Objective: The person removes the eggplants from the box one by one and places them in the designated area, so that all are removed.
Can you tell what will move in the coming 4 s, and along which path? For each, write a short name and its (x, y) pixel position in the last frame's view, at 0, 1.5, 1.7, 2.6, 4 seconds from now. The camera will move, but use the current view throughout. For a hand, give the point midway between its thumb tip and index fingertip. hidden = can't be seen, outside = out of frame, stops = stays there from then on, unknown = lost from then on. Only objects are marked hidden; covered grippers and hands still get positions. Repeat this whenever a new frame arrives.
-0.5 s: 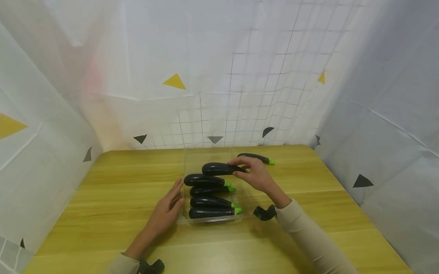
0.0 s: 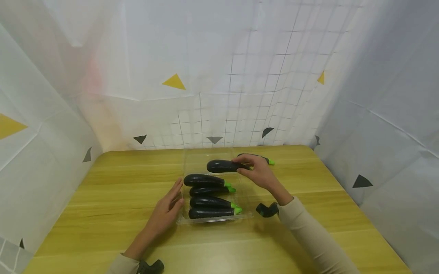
dark purple eggplant: (227, 166) (244, 162) (247, 162) (255, 160) (255, 166)
right hand: (239, 166) (255, 163) (258, 162) (267, 161) (265, 164)

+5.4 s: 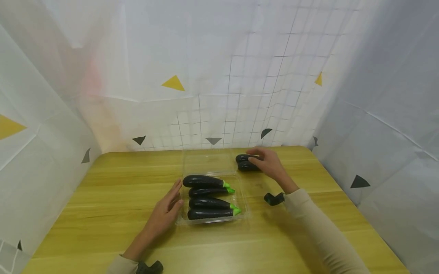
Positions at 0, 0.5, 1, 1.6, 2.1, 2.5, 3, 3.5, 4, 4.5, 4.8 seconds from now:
right hand: (252, 156) (245, 158) (238, 161) (231, 164) (224, 169) (222, 171) (219, 174) (217, 178) stops

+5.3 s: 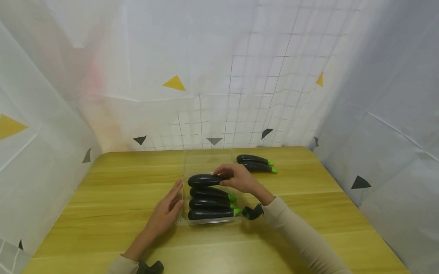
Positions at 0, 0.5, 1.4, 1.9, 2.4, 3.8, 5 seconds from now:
dark purple eggplant: (209, 180) (211, 176) (218, 170) (224, 167) (231, 164) (250, 165) (257, 169)
right hand: (221, 179) (224, 176) (232, 171) (237, 168) (245, 165) (263, 165) (271, 169)

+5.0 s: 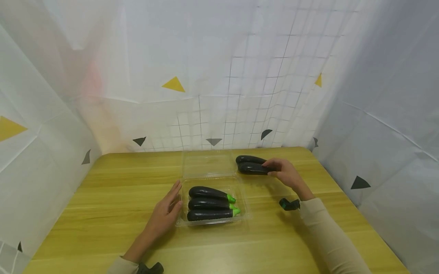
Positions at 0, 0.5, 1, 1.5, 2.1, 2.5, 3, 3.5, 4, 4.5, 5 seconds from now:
right hand: (270, 170) (270, 173) (269, 175) (269, 174) (264, 167) (257, 167) (248, 170) (239, 175) (232, 178) (228, 183) (224, 187)

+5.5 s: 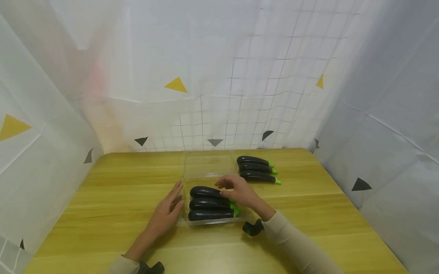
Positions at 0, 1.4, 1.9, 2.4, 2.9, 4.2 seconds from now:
dark purple eggplant: (211, 193) (210, 190) (211, 188) (214, 183) (220, 179) (238, 173)
right hand: (222, 189) (219, 190) (220, 187) (225, 184) (230, 180) (249, 175)

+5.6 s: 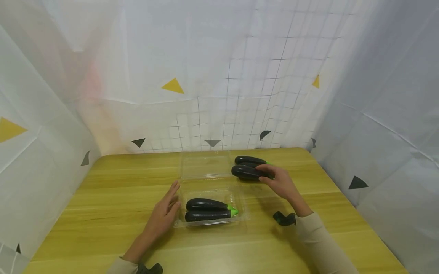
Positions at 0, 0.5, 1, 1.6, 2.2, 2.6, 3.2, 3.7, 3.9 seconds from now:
dark purple eggplant: (250, 172) (253, 173) (255, 175) (256, 178) (257, 181) stops

